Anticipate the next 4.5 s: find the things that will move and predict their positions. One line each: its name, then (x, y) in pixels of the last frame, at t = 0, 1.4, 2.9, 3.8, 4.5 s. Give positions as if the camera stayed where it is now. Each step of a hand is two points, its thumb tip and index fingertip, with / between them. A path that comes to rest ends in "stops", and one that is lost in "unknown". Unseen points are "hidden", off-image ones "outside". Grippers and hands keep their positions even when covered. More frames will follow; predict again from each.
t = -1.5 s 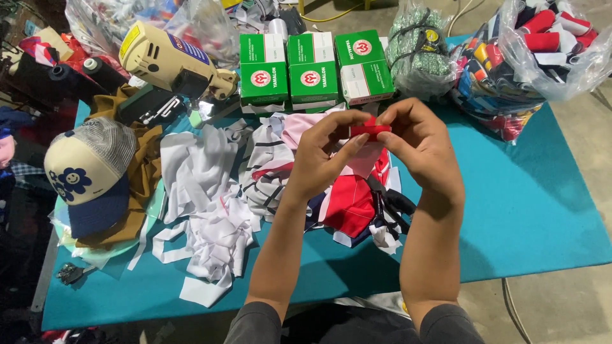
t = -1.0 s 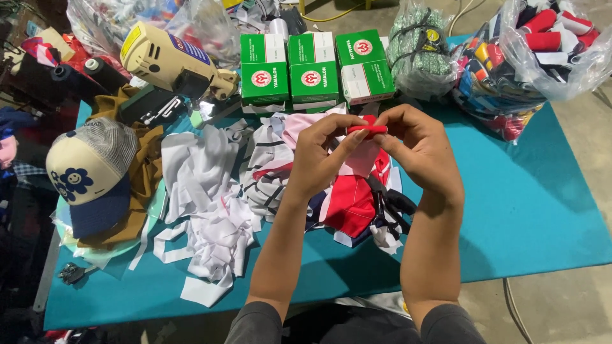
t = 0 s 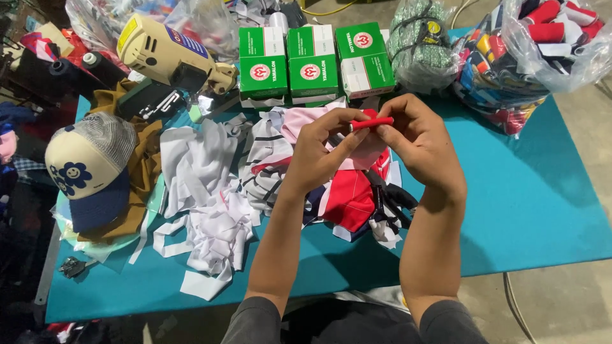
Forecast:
left hand: (363, 134)/(369, 116) (360, 131)/(363, 117) (355, 121)/(360, 110) (359, 130)/(361, 115) (357, 127)/(362, 124)
right hand: (380, 127)/(376, 117) (371, 132)/(371, 110) (369, 124)/(367, 113) (368, 129)/(369, 116) (374, 123)/(368, 126)

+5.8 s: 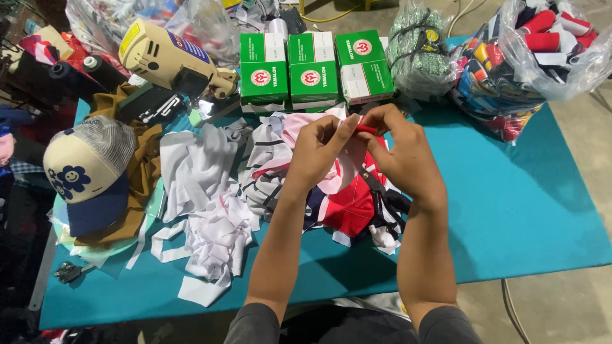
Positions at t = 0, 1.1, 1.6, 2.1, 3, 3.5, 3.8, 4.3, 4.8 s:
left hand: (353, 123)/(352, 139) (355, 132)/(355, 116) (355, 127)/(358, 117) (356, 132)/(357, 122) (355, 140)/(360, 122) (354, 149)/(363, 126) (357, 144)/(360, 124) (357, 133)/(358, 118) (343, 125)/(349, 113)
right hand: (362, 135)/(362, 123) (363, 130)/(363, 123) (363, 130)/(363, 121) (365, 130)/(363, 125) (372, 137)/(369, 123) (379, 131)/(372, 126) (369, 136)/(376, 117) (364, 135)/(363, 123) (359, 136)/(356, 123)

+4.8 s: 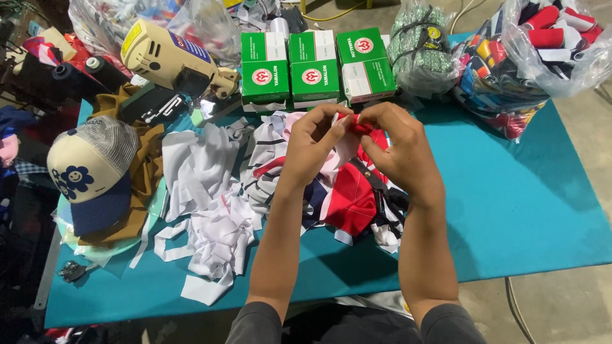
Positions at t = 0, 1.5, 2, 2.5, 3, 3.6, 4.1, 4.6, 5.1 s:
red and white fabric strip: (358, 127) (447, 118) (449, 144) (426, 110) (368, 134) (368, 133) (365, 128) (367, 135) (367, 136)
left hand: (345, 123)/(351, 111) (328, 147)/(328, 140) (279, 126)/(278, 97) (339, 144)/(333, 112) (363, 147)/(365, 122) (363, 146)/(364, 122) (359, 138)/(362, 121) (358, 146)/(363, 127) (364, 153)/(361, 123)
right hand: (361, 134)/(358, 121) (556, 100)/(546, 106) (605, 123)/(585, 135) (451, 106)/(457, 99) (378, 144)/(376, 125) (376, 137)/(379, 119) (377, 121)/(361, 107) (376, 144)/(370, 124) (371, 145)/(378, 127)

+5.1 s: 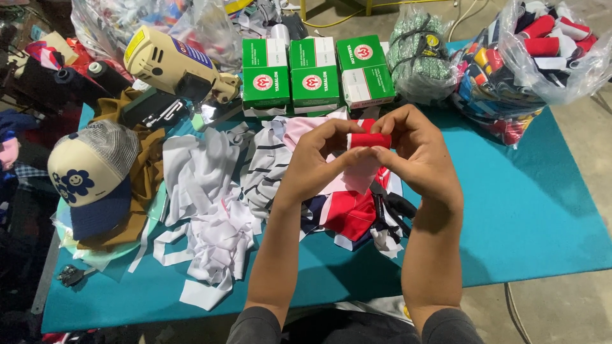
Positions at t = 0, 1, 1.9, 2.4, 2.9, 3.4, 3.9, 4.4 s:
red and white fabric strip: (369, 140) (370, 134) (374, 124) (372, 137) (372, 139) (365, 132) (368, 136) (363, 129)
left hand: (365, 157)/(363, 128) (365, 143)/(365, 127) (360, 137)/(366, 112) (360, 149)/(370, 127) (356, 143)/(364, 130) (355, 141)/(362, 122) (363, 149)/(366, 118) (356, 140)/(358, 120)
right hand: (372, 150)/(379, 132) (373, 141)/(380, 121) (381, 128)/(373, 113) (381, 138)/(381, 126) (374, 147)/(373, 128) (372, 138)/(371, 114) (382, 130)/(376, 120) (367, 135)/(366, 112)

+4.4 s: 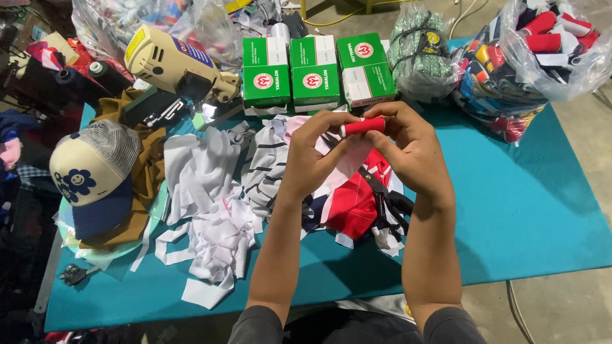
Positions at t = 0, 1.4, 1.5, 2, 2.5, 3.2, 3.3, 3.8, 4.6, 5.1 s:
red and white fabric strip: (363, 127) (443, 106) (402, 123) (366, 143) (366, 131) (374, 132) (373, 129) (369, 128) (365, 124) (310, 110)
left hand: (356, 139)/(359, 119) (363, 155)/(362, 119) (375, 163)/(368, 108) (355, 151)/(362, 135) (358, 144)/(359, 120) (366, 149)/(363, 116) (363, 143)/(363, 120) (356, 132)/(359, 116) (360, 138)/(354, 113) (276, 104)/(262, 94)
right hand: (367, 133)/(366, 110) (451, 107)/(456, 96) (412, 124)/(411, 108) (378, 146)/(369, 126) (371, 138)/(373, 116) (379, 132)/(378, 118) (377, 132)/(378, 115) (372, 127)/(369, 116) (371, 128)/(368, 106) (364, 139)/(371, 148)

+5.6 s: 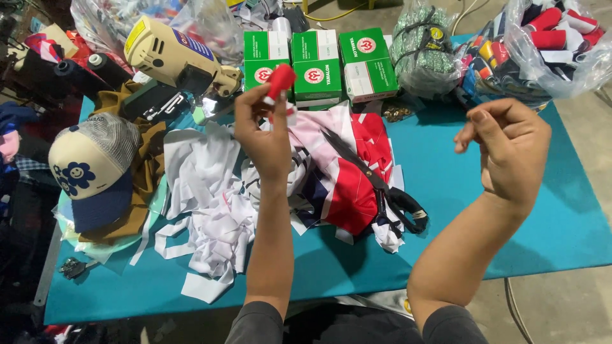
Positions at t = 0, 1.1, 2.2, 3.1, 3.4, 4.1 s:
red and white fabric strip: (279, 84) (371, 126) (365, 119) (366, 119) (370, 128) (371, 121)
left hand: (282, 96)/(270, 89) (370, 143)/(366, 116) (356, 130)/(359, 112) (358, 132)/(356, 111) (359, 136)/(366, 115) (364, 139)/(361, 115)
right hand: (469, 111)/(467, 117) (377, 126)/(375, 99) (380, 117)/(370, 101) (369, 119)/(365, 113) (389, 119)/(374, 113) (382, 131)/(377, 106)

